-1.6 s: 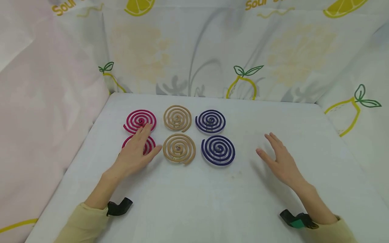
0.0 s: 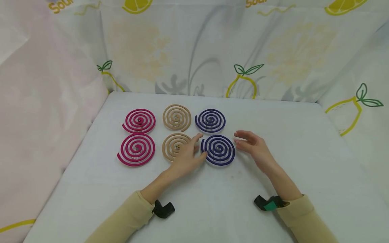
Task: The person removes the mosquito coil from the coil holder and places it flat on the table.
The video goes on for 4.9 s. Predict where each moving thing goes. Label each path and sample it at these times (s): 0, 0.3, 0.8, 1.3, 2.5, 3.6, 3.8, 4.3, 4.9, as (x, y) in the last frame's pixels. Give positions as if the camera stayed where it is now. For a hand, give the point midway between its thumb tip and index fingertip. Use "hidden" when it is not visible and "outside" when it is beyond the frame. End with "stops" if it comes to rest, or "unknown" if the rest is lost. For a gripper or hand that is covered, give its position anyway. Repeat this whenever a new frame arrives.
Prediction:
purple mosquito coil: (218, 150) (218, 150) (218, 150) (218, 150) (220, 146) (232, 123) (233, 120) (235, 114) (239, 106)
left hand: (201, 144) (203, 147) (202, 149) (201, 149) (201, 144) (213, 124) (214, 121) (218, 115) (224, 108)
right hand: (234, 137) (232, 140) (229, 143) (228, 144) (230, 141) (242, 123) (243, 121) (248, 115) (252, 106)

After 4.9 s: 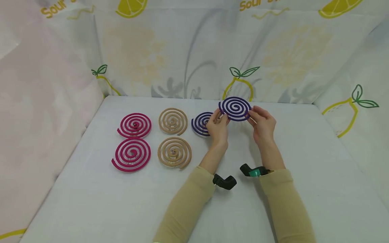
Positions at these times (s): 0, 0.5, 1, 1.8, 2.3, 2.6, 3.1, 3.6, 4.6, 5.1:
purple mosquito coil: (235, 109) (237, 109) (240, 112) (238, 117) (237, 116) stops
left hand: (220, 111) (222, 112) (225, 115) (227, 121) (228, 122) (228, 122) (228, 122) (233, 123) (186, 118) (185, 118)
right hand: (248, 108) (250, 109) (253, 113) (251, 118) (249, 118) (247, 118) (246, 118) (246, 114) (229, 113) (225, 117)

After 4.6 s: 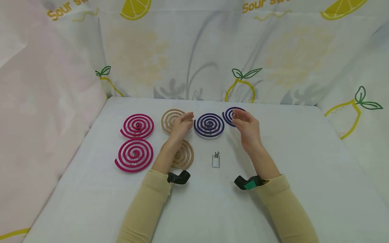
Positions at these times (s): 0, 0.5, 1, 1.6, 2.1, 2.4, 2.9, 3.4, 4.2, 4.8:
purple mosquito coil: (209, 125) (209, 125) (209, 125) (209, 125) (209, 125) (209, 125) (209, 123) (210, 122) (214, 122) (218, 123)
left hand: (188, 118) (188, 119) (188, 121) (191, 122) (191, 121) (190, 120) (190, 119) (191, 118) (194, 118) (199, 120)
right hand: (231, 115) (228, 118) (224, 123) (221, 125) (221, 125) (220, 125) (220, 123) (222, 122) (225, 121) (229, 120)

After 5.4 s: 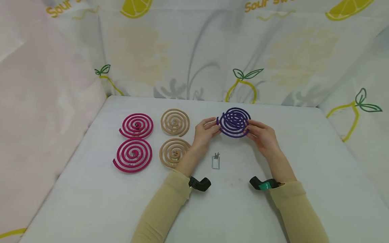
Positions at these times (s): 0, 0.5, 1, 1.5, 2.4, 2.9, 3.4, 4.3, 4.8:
purple mosquito coil: (233, 124) (235, 127) (237, 133) (240, 137) (242, 141) (243, 141) (243, 141) (240, 138) (237, 136)
left hand: (215, 122) (217, 125) (220, 131) (220, 132) (221, 133) (222, 134) (223, 133) (224, 131) (222, 130)
right hand: (245, 123) (247, 124) (251, 128) (252, 130) (253, 134) (255, 134) (254, 134) (252, 132) (251, 132)

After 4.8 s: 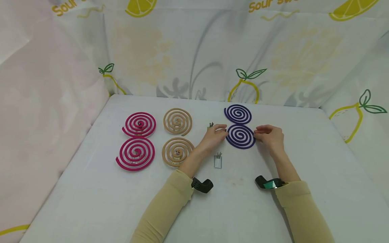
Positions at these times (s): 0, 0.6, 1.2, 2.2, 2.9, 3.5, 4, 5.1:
left hand: (225, 130) (224, 129) (223, 128) (195, 135) (166, 137) (164, 143) (164, 143) (163, 146)
right hand: (253, 132) (253, 131) (256, 127) (237, 123) (218, 131) (202, 144) (195, 153) (192, 155)

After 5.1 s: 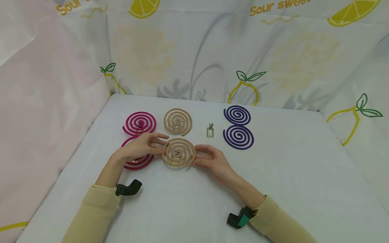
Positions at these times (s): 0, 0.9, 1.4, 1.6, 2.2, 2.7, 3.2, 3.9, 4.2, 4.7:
beige mosquito coil: (179, 153) (181, 151) (185, 150) (185, 149) (188, 148) (202, 142) (221, 143) (235, 141) (238, 142) (240, 145)
left hand: (163, 146) (165, 145) (168, 144) (168, 143) (170, 143) (185, 139) (203, 138) (218, 138) (221, 139) (223, 142)
right hand: (192, 155) (194, 153) (197, 150) (197, 150) (200, 148) (214, 142) (232, 141) (247, 139) (250, 140) (251, 144)

